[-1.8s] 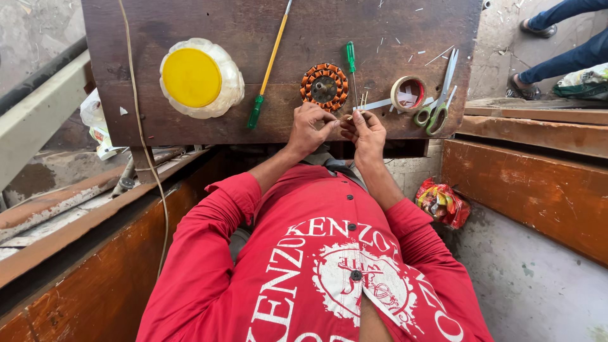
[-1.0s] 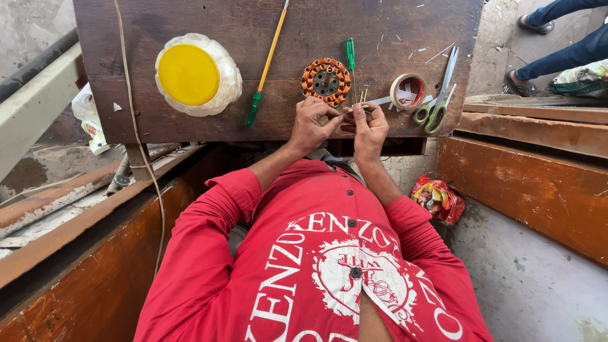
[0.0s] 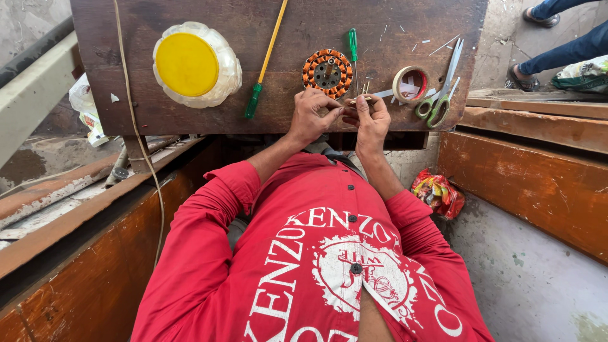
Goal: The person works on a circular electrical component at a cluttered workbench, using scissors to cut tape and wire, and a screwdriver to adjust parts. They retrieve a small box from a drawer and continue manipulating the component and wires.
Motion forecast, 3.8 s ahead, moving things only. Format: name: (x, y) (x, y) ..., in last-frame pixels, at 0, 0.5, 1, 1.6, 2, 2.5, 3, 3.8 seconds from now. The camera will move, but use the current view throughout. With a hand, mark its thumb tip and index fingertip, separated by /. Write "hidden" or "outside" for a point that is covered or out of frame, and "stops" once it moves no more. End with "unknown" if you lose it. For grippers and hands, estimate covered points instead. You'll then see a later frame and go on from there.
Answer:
left hand: (341, 112)/(337, 109) (341, 112)/(338, 110) (337, 112)/(334, 93) (336, 108)/(335, 96) (345, 105)/(344, 102) (339, 68)/(339, 60) (327, 76)/(318, 58) (340, 131)/(350, 122)
right hand: (363, 98)/(361, 97) (361, 98)/(360, 97) (356, 98)/(353, 97) (342, 98)/(341, 97) (339, 101)/(338, 91) (366, 92)/(369, 93) (376, 95)/(386, 82) (335, 108)/(339, 98)

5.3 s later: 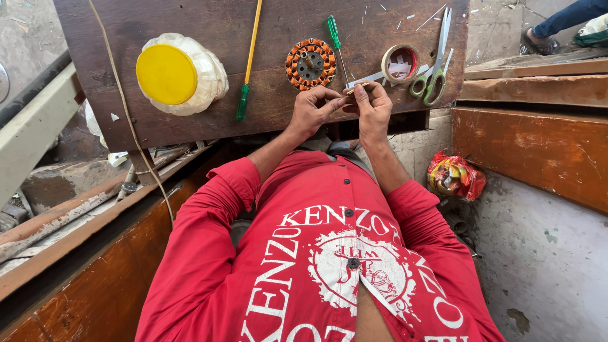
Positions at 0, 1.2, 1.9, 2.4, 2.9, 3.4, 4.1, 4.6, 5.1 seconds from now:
left hand: (341, 102)/(340, 99) (341, 100)/(340, 98) (335, 100)/(337, 94) (333, 99)/(331, 82) (321, 97)/(317, 93) (326, 131)/(326, 129) (334, 111)/(334, 113) (328, 116)/(332, 119) (327, 99)/(322, 96)
right hand: (360, 86)/(357, 85) (359, 87)/(355, 86) (350, 89)/(346, 87) (339, 89)/(339, 87) (350, 87)/(353, 77) (400, 60)/(403, 55) (339, 121)/(339, 104) (332, 123)/(331, 111) (339, 104)/(338, 100)

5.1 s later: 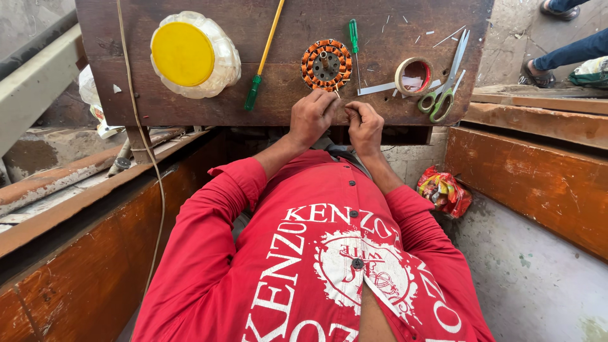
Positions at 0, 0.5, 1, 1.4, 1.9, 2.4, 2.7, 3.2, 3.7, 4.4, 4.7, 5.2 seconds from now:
left hand: (340, 102)/(336, 98) (335, 95)/(331, 93) (324, 93)/(327, 96) (327, 106)/(317, 78) (328, 96)/(330, 59) (326, 99)/(328, 59) (327, 97)/(327, 58) (329, 96)/(330, 59) (323, 93)/(321, 56) (308, 118)/(303, 103) (334, 136)/(334, 128) (369, 127)/(365, 118)
right hand: (350, 108)/(349, 105) (345, 97)/(350, 92) (335, 97)/(338, 93) (337, 91)/(342, 88) (342, 89)/(347, 84) (344, 92)/(348, 87) (345, 88)/(349, 84) (345, 92)/(344, 85) (385, 91)/(397, 75) (400, 91)/(407, 81) (408, 108)/(411, 100) (403, 80)/(407, 71)

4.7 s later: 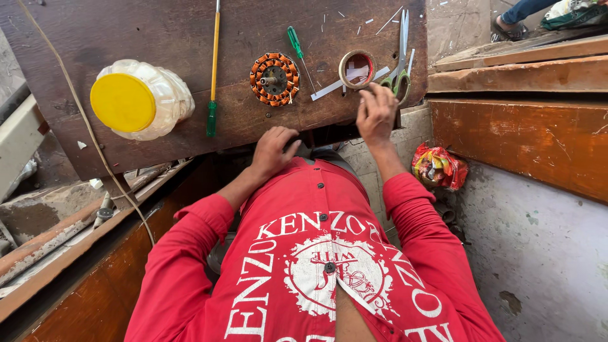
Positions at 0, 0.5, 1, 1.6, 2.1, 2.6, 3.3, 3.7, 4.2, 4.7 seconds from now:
green-handled scissors: (401, 66) (401, 66) (401, 66) (401, 66) (401, 66) (399, 63) (363, 121) (348, 108) stops
left hand: (298, 142)/(296, 134) (329, 126)/(324, 117) (319, 117)/(316, 114) (325, 116)/(322, 115) (330, 113)/(326, 109) (337, 80)/(338, 69) (341, 70)/(342, 60) (348, 75)/(349, 68) (349, 75)/(351, 70) (345, 80)/(347, 75)
right hand: (365, 98)/(365, 90) (355, 72)/(356, 63) (355, 75)/(356, 66) (355, 76)/(360, 68) (355, 75)/(359, 72) (388, 89)/(405, 75) (360, 138)/(365, 114) (342, 125)/(346, 96) (348, 129)/(351, 96) (347, 128)/(345, 98)

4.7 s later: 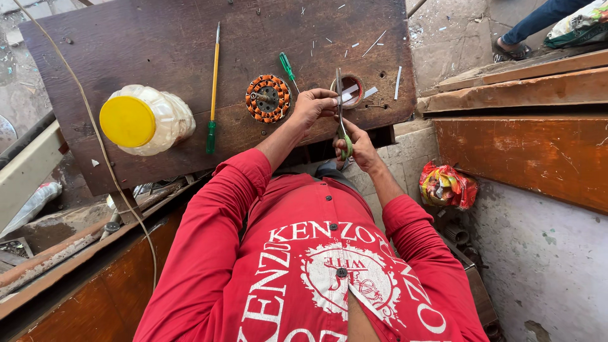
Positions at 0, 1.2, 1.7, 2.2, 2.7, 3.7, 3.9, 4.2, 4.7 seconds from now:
green-handled scissors: (341, 123) (380, 93) stops
narrow white insulation paper strip: hidden hidden hidden hidden hidden hidden hidden (326, 102) (344, 91)
left hand: (334, 100)/(336, 95) (281, 115)/(275, 112) (271, 113)/(271, 112) (290, 141)/(287, 135) (267, 109)/(255, 97) (263, 110)/(251, 99) (259, 121)/(244, 107) (314, 137)/(310, 116) (347, 117)/(351, 98)
right hand: (336, 143)/(336, 116) (303, 121)/(304, 118) (282, 114)/(281, 107) (283, 113)/(286, 107) (292, 111)/(293, 106) (348, 96)/(350, 87) (344, 94)/(349, 82) (339, 105)/(333, 95) (358, 117)/(360, 86)

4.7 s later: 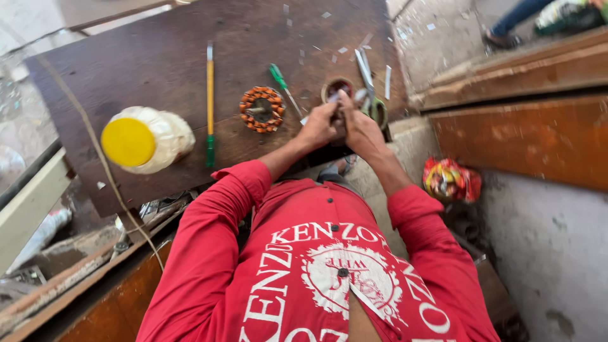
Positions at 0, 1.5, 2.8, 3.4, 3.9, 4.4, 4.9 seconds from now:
green-handled scissors: (371, 93) (354, 129) (339, 117) stops
left hand: (342, 123)/(344, 105) (330, 103)/(332, 98) (295, 146)/(286, 127) (289, 119)/(275, 121) (272, 121)/(275, 121) (288, 142)/(282, 130) (280, 134)/(265, 107)
right hand: (352, 123)/(351, 92) (343, 138)/(355, 113) (301, 146)/(298, 139) (313, 127)/(312, 127) (291, 126)/(290, 119) (284, 122)/(286, 116) (289, 121)/(292, 116)

